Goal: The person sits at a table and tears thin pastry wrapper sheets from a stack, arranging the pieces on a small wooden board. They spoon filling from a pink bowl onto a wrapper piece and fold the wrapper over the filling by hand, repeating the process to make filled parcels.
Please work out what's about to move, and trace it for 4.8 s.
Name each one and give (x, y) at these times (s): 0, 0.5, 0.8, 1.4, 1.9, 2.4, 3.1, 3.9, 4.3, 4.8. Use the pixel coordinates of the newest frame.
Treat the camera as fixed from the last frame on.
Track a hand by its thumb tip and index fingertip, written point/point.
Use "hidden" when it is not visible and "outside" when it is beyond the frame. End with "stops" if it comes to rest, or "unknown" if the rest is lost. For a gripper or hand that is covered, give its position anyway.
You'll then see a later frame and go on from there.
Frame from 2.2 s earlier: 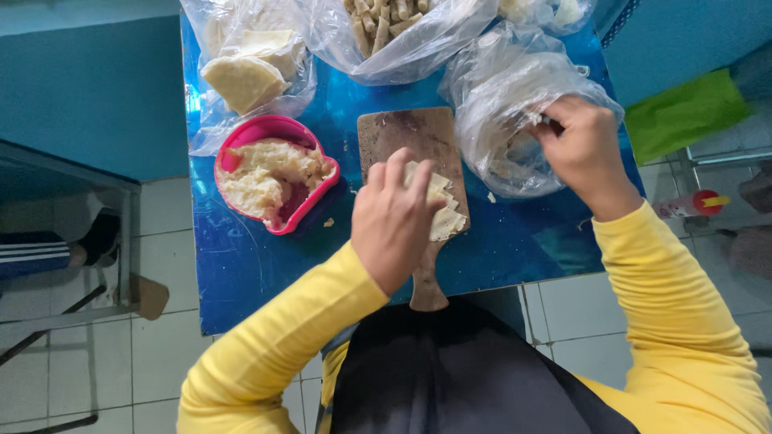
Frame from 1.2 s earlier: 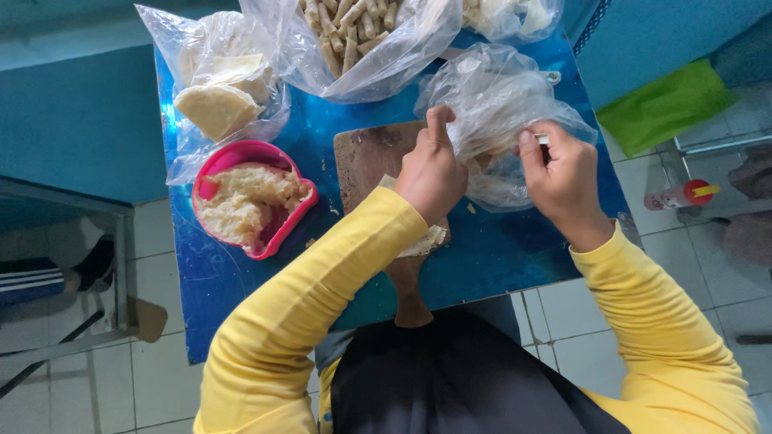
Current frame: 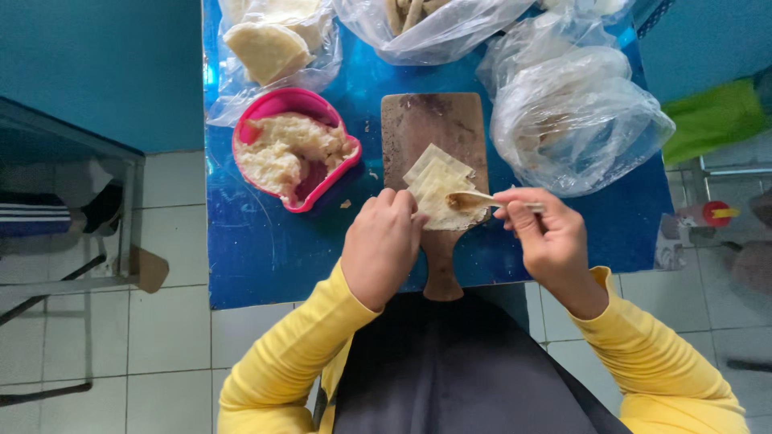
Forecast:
small white spoon: (489, 201) (488, 206) (573, 144) (554, 140) stops
thin pastry wrapper piece: (446, 198) (446, 198) (446, 198) (450, 205) (445, 207) (447, 215) (444, 200) (443, 198) (442, 195) (442, 189)
left hand: (423, 218)/(409, 214) (425, 214)/(418, 210) (427, 216)/(424, 194) (446, 215)/(436, 182) (435, 221)/(441, 190) (434, 235)/(440, 216) (434, 205)/(433, 199) (424, 212)/(430, 203) (426, 209)/(433, 202) (420, 208)/(428, 194)
right hand: (513, 204)/(502, 198) (522, 224)/(516, 218) (584, 164)/(587, 150) (472, 211)/(478, 206) (468, 208)/(471, 201) (465, 221)/(457, 212) (453, 202)/(459, 197) (456, 203)/(450, 196) (457, 201)/(450, 195) (453, 190)/(449, 186)

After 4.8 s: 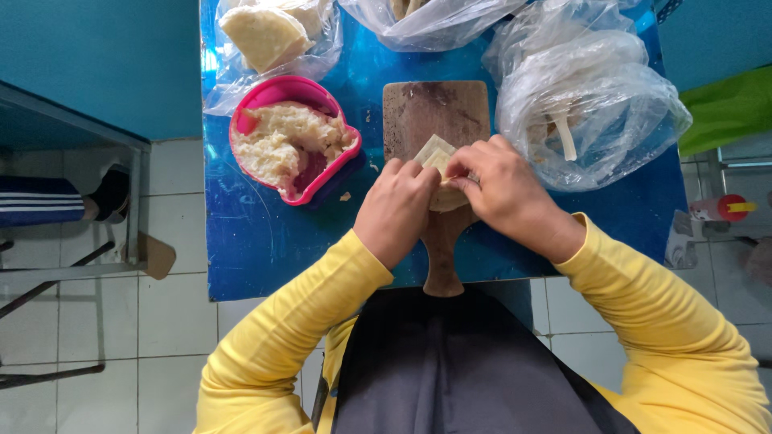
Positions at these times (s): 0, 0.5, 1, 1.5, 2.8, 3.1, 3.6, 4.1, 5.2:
small white spoon: (563, 131) (563, 131) (563, 131) hidden (574, 114) (574, 117) (578, 141) (608, 171) (607, 130)
clear plastic bag of brown filling: (581, 102) (581, 102) (581, 102) (581, 102) (581, 102) (571, 84) (571, 97) (582, 91) (582, 91)
thin pastry wrapper piece: (444, 182) (441, 177) (442, 175) (488, 50) hidden hidden hidden hidden hidden
left hand: (422, 201)/(431, 187) (422, 197)/(430, 183) (422, 203)/(422, 188) (425, 216)/(420, 189) (493, 167)/(484, 165) (518, 128)/(508, 137) (519, 142)/(516, 140) (446, 172)/(440, 170) (439, 194)/(428, 177)
right hand: (456, 182)/(452, 178) (459, 180)/(447, 173) (457, 179)/(443, 169) (489, 53)/(505, 31) (580, 107)/(584, 100) (589, 103)/(588, 92) (607, 136)/(596, 132) (669, 174)/(656, 171) (620, 161)/(621, 145)

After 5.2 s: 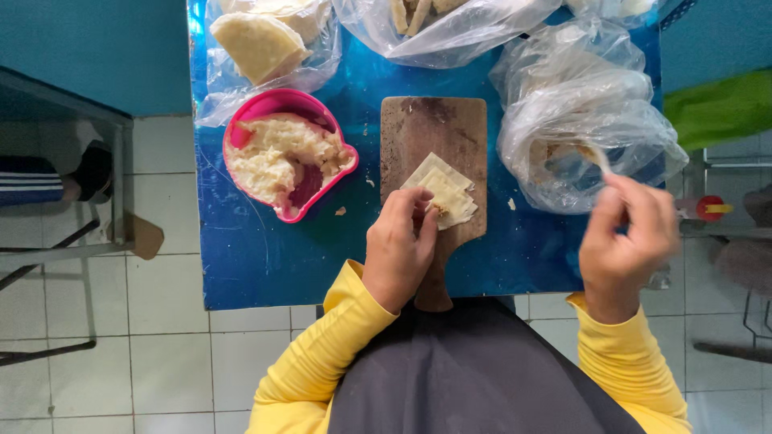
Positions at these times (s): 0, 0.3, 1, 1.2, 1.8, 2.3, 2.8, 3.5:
small white spoon: (600, 159) (567, 155) stops
left hand: (433, 212)/(424, 194) (435, 214)/(431, 195) (435, 220)/(440, 200) (436, 227)/(439, 213) (430, 226)/(435, 212) (427, 207)/(430, 206) (427, 201)/(427, 202) (418, 216)/(416, 190)
right hand: (610, 192)/(612, 177) (502, 207)/(510, 193) (455, 220)/(464, 207) (458, 219)/(460, 206) (458, 211)/(452, 203) (448, 218)/(452, 205) (440, 218)/(450, 201) (449, 204)/(451, 201)

